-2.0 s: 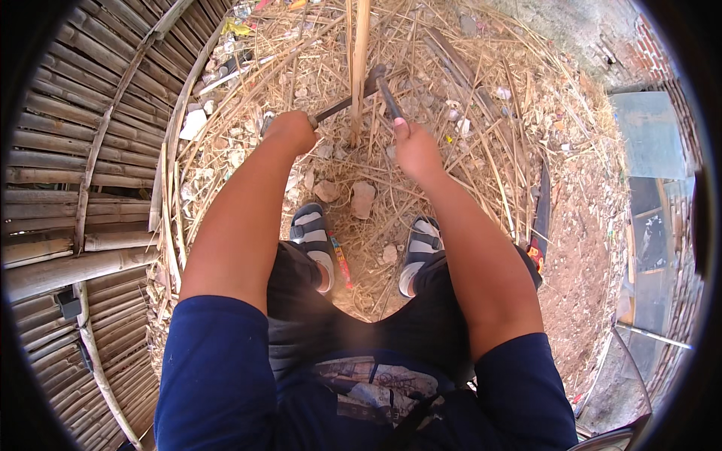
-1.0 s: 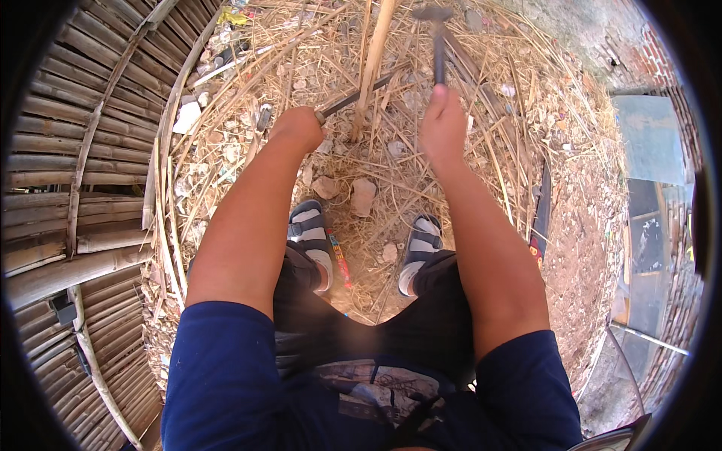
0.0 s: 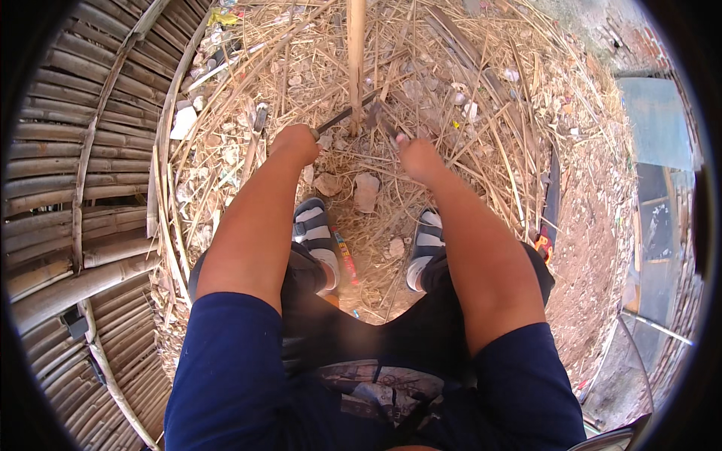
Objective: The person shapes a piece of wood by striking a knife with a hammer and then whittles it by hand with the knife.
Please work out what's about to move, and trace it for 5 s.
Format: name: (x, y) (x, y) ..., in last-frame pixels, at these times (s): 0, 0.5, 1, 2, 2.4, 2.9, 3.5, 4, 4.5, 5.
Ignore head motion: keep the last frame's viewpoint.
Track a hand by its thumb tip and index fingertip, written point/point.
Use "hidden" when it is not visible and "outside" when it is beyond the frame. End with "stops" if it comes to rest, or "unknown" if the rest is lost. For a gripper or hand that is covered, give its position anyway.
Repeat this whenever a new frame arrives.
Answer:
hammer with dark handle: (386, 124) (383, 112) (380, 116) (377, 127) (385, 93) (431, 104) (439, 95) (456, 105) stops
long knife with wooden handle: (337, 118) (337, 119) (338, 126) (335, 133) (336, 133) (338, 132) (348, 135) (378, 108) (438, 123) (531, 149)
long bamboo strip: (355, 54) (351, 55) (351, 61) (348, 67) (351, 72) (379, 70) (434, 113) (480, 119) (480, 119) (461, 122)
left hand: (320, 149)/(312, 143) (318, 147)/(307, 142) (320, 148)/(311, 145) (320, 159)/(310, 154) (320, 159)/(311, 155) (329, 158)/(312, 159) (332, 164)/(313, 160) (375, 141)/(360, 147) (454, 132)/(441, 134) (396, 176)/(381, 171)
right hand: (399, 137)/(408, 151) (389, 128)/(394, 142) (388, 132)/(395, 142) (379, 141)/(386, 155) (386, 120)/(389, 135) (429, 118)/(422, 131) (424, 108)/(441, 102) (396, 116)/(375, 145) (449, 108)/(427, 122) (522, 177)/(524, 185)

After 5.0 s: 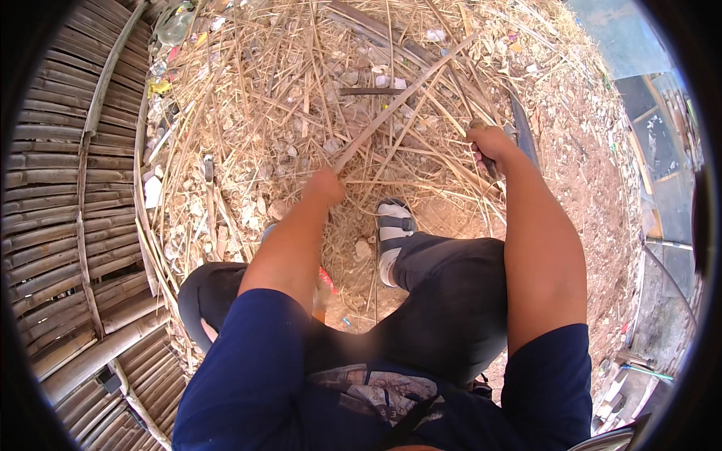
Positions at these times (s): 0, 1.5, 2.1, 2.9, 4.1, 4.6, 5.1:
long knife with wooden handle: (465, 104) outside outside (207, 83) (171, 224) (176, 217) (190, 213)
long bamboo strip: (397, 103) (258, 50) (202, 27) (62, 299) (76, 314) (76, 325) (79, 318)
left hand: (340, 181)/(327, 180) (178, 249)/(198, 261) unknown
right hand: (466, 137)/(471, 145) outside (173, 94)/(191, 64) (256, 174)/(271, 159) (234, 264)/(240, 233) (241, 256)/(250, 233) (240, 251)/(254, 229)

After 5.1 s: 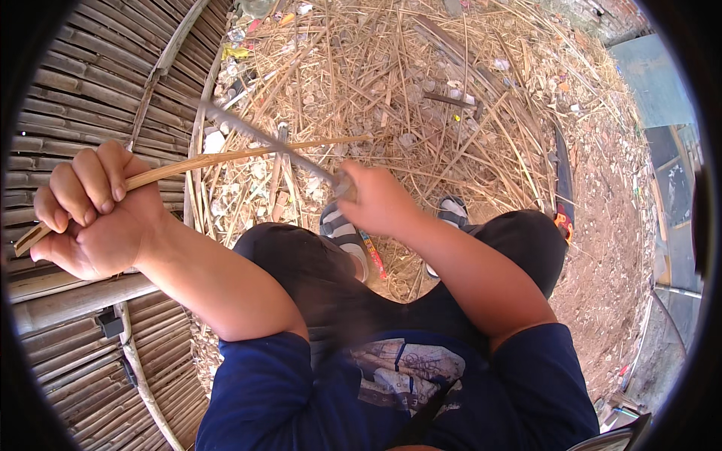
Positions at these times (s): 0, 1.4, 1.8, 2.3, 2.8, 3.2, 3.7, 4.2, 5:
long knife with wooden handle: (291, 153) (362, 141) (376, 162) (346, 138) (280, 139) (276, 125) (264, 152) (267, 171) (290, 144)
long bamboo strip: (209, 159) (213, 154) (218, 154) (223, 148) (216, 151) (199, 157) (199, 193) (202, 187) (209, 176)
left hand: (36, 262)/(65, 226) (33, 254)/(63, 217) (33, 242)/(62, 199) (32, 231)/(62, 193) (35, 241)/(65, 212) (39, 276)/(74, 232) unknown
right hand: (336, 199)/(350, 184) (377, 183)/(388, 172) (379, 190)/(388, 178) (366, 178)/(380, 168) (323, 191)/(334, 172) (325, 183)/(336, 164) (324, 211)/(334, 187) (321, 222)/(330, 200) (325, 210)/(336, 188)

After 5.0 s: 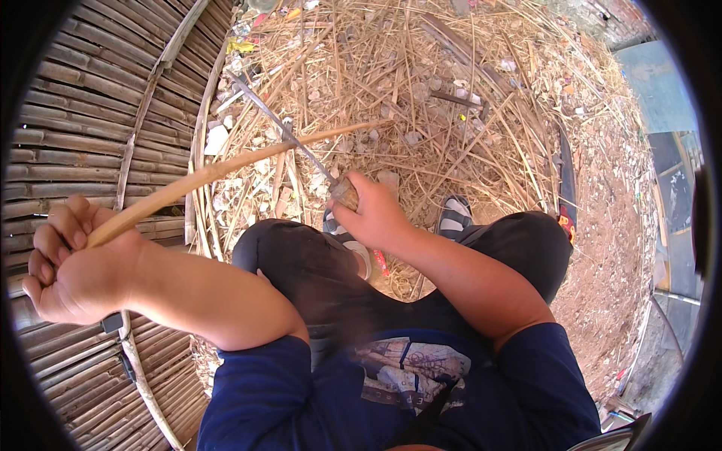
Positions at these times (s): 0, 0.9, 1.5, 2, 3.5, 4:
long knife with wooden handle: (296, 140) (274, 146) (227, 165) (245, 150) (349, 132) (345, 137)
long bamboo strip: (214, 171) (215, 153) (205, 158) (219, 185) (219, 168) (218, 169)
left hand: (31, 277)/(52, 283) (38, 256)/(59, 253) (39, 256)/(66, 258) (36, 281)/(54, 290) (39, 253)/(57, 260) (38, 255)/(56, 262)
right hand: (331, 207)/(342, 185) (327, 211)/(335, 191) (302, 212)/(305, 185) (305, 198)/(309, 176) (355, 178)/(363, 167) (353, 186)/(360, 175)

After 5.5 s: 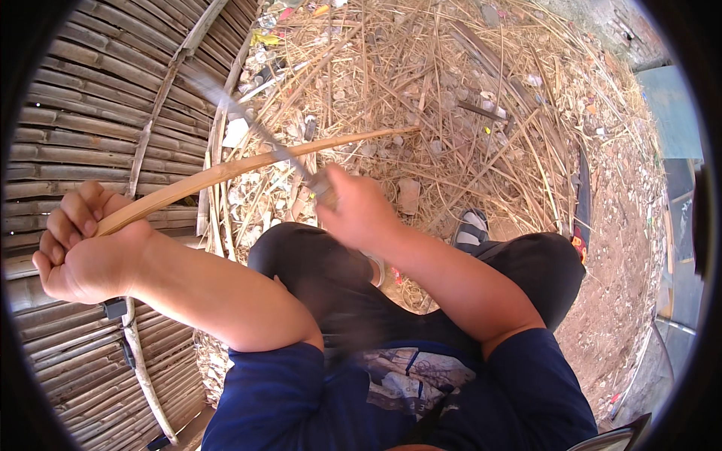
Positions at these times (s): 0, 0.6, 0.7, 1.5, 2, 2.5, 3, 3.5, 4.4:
long knife with wooden handle: (274, 143) (275, 141) (253, 170) (359, 142) (282, 144) (243, 147) (347, 127) (373, 134) (386, 142)
long bamboo strip: (228, 170) (236, 165) (241, 164) (238, 154) (241, 153) (229, 165) (242, 158) (242, 150) (238, 152)
left hand: (44, 248)/(69, 257) (41, 250)/(65, 260) (40, 257)/(63, 267) (46, 232)/(66, 239) (41, 234)/(64, 244) (43, 247)/(73, 254) (45, 252)/(71, 251) (46, 227)/(67, 237) (46, 217)/(63, 225)
right hand: (321, 204)/(328, 183) (330, 201)/(335, 183) (328, 206)/(332, 187) (369, 188)/(377, 175) (334, 195)/(341, 176) (309, 207)/(311, 182) (363, 179)/(369, 164) (371, 176)/(380, 166) (387, 184)/(397, 174)

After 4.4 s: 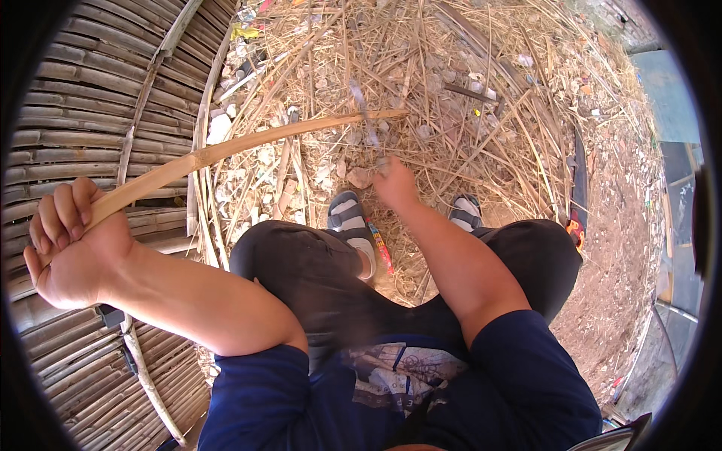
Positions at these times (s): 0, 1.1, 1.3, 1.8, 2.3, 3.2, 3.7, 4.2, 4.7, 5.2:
long knife with wooden handle: (370, 130) (247, 124) (254, 113) (262, 115) (340, 111) (320, 115) (329, 119) (343, 112) (399, 116) (561, 45)
long bamboo strip: (209, 156) (190, 150) (183, 146) (182, 146) (187, 144) (207, 141) (207, 143) (205, 143) (191, 162) (199, 147)
left hand: (34, 244)/(50, 250) (32, 239)/(48, 226) unknown
right hand: (372, 173)/(382, 162) (299, 188)/(308, 169) (294, 187)/(303, 166) (301, 183)/(310, 161) (355, 169)/(360, 155) (353, 172)/(360, 156) (367, 169)/(371, 153) (358, 167)/(369, 151) (387, 158)/(390, 156) (528, 97)/(536, 97)

